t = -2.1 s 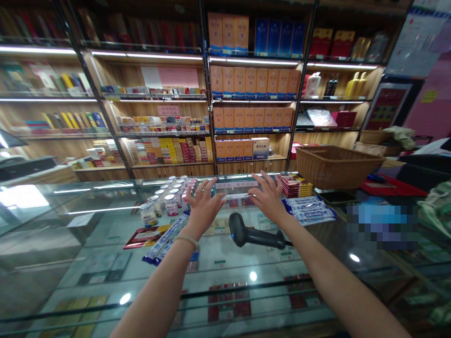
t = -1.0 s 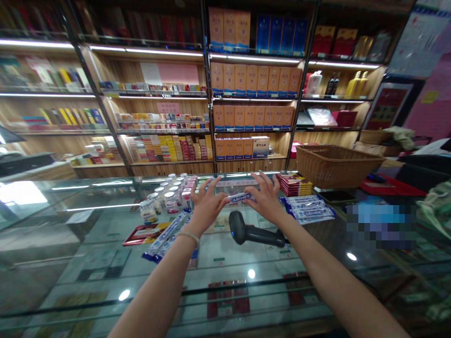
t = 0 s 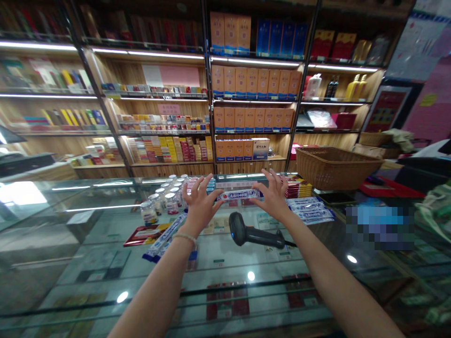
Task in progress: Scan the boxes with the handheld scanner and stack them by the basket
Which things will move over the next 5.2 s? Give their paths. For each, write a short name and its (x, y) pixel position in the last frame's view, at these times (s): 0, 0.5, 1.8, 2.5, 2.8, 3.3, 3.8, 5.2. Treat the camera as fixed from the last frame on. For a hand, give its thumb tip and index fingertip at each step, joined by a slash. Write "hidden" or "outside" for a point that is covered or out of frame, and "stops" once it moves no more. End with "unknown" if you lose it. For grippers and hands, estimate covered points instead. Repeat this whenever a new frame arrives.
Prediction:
long blue and white packet: (240, 194) (241, 189) (304, 199) (305, 200) (305, 200) (304, 204) stops
left hand: (223, 199)/(222, 194) (227, 196)/(224, 190) (297, 204)/(297, 199) (303, 215)/(301, 210) (303, 217)/(299, 211) (306, 221)/(301, 197) (303, 217)/(300, 191) (214, 210)/(209, 189)
right hand: (252, 198)/(254, 189) (258, 189)/(258, 183) (323, 204)/(324, 196) (327, 214)/(326, 207) (328, 214)/(326, 207) (323, 216)/(322, 200) (319, 214)/(316, 194) (243, 206)/(240, 186)

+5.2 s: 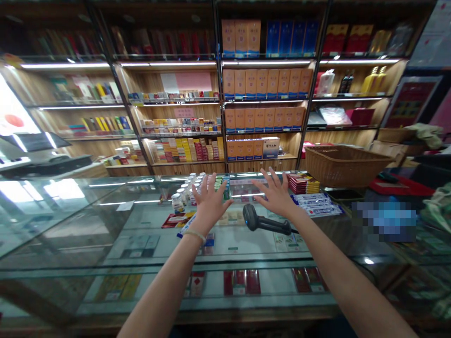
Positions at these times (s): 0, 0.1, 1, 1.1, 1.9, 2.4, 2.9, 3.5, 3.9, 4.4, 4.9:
long blue and white packet: (188, 226) (188, 226) (188, 226) (188, 226) (201, 225) (203, 225) (208, 226) (208, 226) (210, 215) (227, 197) (245, 189)
left hand: (231, 200)/(226, 183) (227, 200)/(222, 184) (194, 217)/(189, 203) (193, 219)/(188, 206) (194, 236)/(191, 232) (194, 236)/(192, 234) (196, 237)/(196, 228) (196, 236)/(196, 234) (196, 226)/(196, 225) (211, 205)/(212, 204) (230, 194)/(230, 192)
right hand: (255, 197)/(252, 181) (252, 197)/(249, 181) (225, 204)/(221, 189) (222, 206)/(217, 191) (216, 217)/(210, 211) (217, 218)/(213, 214) (223, 219)/(220, 215) (223, 218)/(222, 215) (227, 208)/(226, 206) (243, 193)/(243, 191) (262, 186)/(261, 187)

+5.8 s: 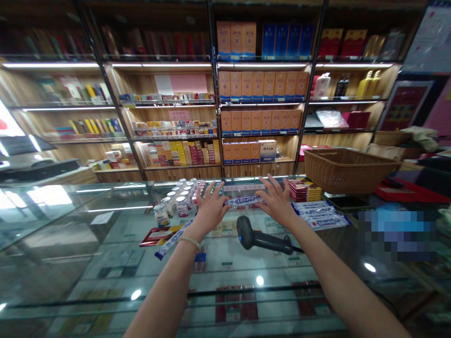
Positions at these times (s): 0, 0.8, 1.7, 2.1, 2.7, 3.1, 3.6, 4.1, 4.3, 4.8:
left hand: (228, 205)/(228, 203) (232, 206)/(233, 203) (238, 205)/(236, 204) (238, 206)/(237, 203) (238, 207)/(238, 202) (233, 205)/(232, 200) (231, 206)/(229, 200) (228, 206)/(226, 199) stops
right hand: (258, 202)/(257, 195) (253, 205)/(253, 199) (250, 205)/(252, 199) (252, 204)/(253, 202) (250, 204)/(252, 203) (253, 206)/(255, 196) (258, 204)/(258, 197) (254, 208)/(251, 192) (253, 219)/(251, 199) (252, 252)/(256, 231)

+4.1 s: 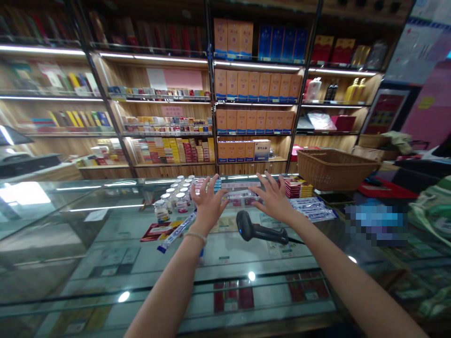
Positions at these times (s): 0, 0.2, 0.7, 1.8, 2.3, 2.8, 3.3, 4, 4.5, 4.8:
long blue and white packet: (240, 194) (239, 194) (239, 196) (230, 194) (231, 192) (232, 192) (233, 192) (235, 195) (238, 196) (240, 198)
left hand: (228, 201)/(226, 194) (226, 201)/(225, 194) (225, 202)/(225, 195) (218, 201)/(217, 195) (217, 200)/(217, 194) (218, 200)/(217, 194) (218, 200)/(218, 194) (221, 201)/(221, 195) (227, 202)/(226, 195) (230, 202)/(230, 198)
right hand: (253, 203)/(249, 188) (252, 214)/(250, 194) (251, 243)/(255, 224) (255, 235)/(257, 226) (256, 232)/(257, 224) (252, 236)/(254, 226) (250, 241)/(252, 229) (250, 205)/(249, 185) (248, 202)/(248, 194) (249, 200)/(249, 196)

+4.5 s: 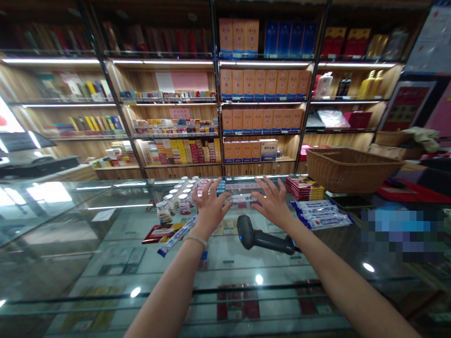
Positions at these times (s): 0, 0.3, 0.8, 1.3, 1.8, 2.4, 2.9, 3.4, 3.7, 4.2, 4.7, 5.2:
long blue and white packet: (242, 198) (244, 200) (245, 200) (247, 199) (247, 198) (247, 197) (252, 189) (280, 191) (306, 193) (328, 200) stops
left hand: (230, 204)/(230, 197) (234, 204)/(233, 200) (235, 203)/(234, 202) (233, 204)/(232, 196) (231, 201)/(229, 197) (229, 202)/(227, 196) (235, 198)/(232, 191) (263, 199)/(261, 191) (287, 201)/(286, 195) (310, 208)/(307, 202) (317, 217)/(314, 211) (316, 222)/(316, 217)
right hand: (252, 204)/(252, 196) (254, 202)/(253, 198) (256, 201)/(255, 201) (258, 200)/(259, 201) (257, 204)/(259, 192) (263, 200)/(264, 193) (269, 191)/(270, 185) (299, 194)/(300, 185) (324, 195)/(325, 187) (346, 203)/(347, 194) (352, 211)/(350, 203) (351, 218)/(347, 210)

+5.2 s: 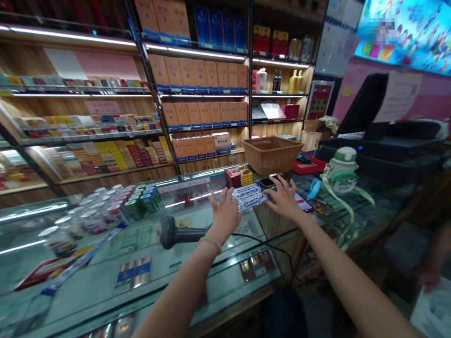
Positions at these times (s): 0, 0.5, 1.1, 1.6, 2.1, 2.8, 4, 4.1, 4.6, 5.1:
left hand: (238, 212)/(239, 206) (237, 212)/(239, 207) (241, 213)/(241, 199) (242, 215)/(241, 197) (238, 212)/(236, 194) (217, 209)/(213, 194) (153, 219)/(152, 205) (146, 220)/(144, 206) (105, 235)/(105, 220) (73, 255)/(75, 239)
right hand: (267, 200)/(264, 194) (268, 201)/(265, 196) (263, 204)/(261, 195) (261, 206)/(259, 193) (255, 202)/(253, 189) (230, 202)/(229, 188) (178, 209)/(178, 193) (171, 211)/(171, 194) (135, 225)/(136, 207) (112, 236)/(112, 216)

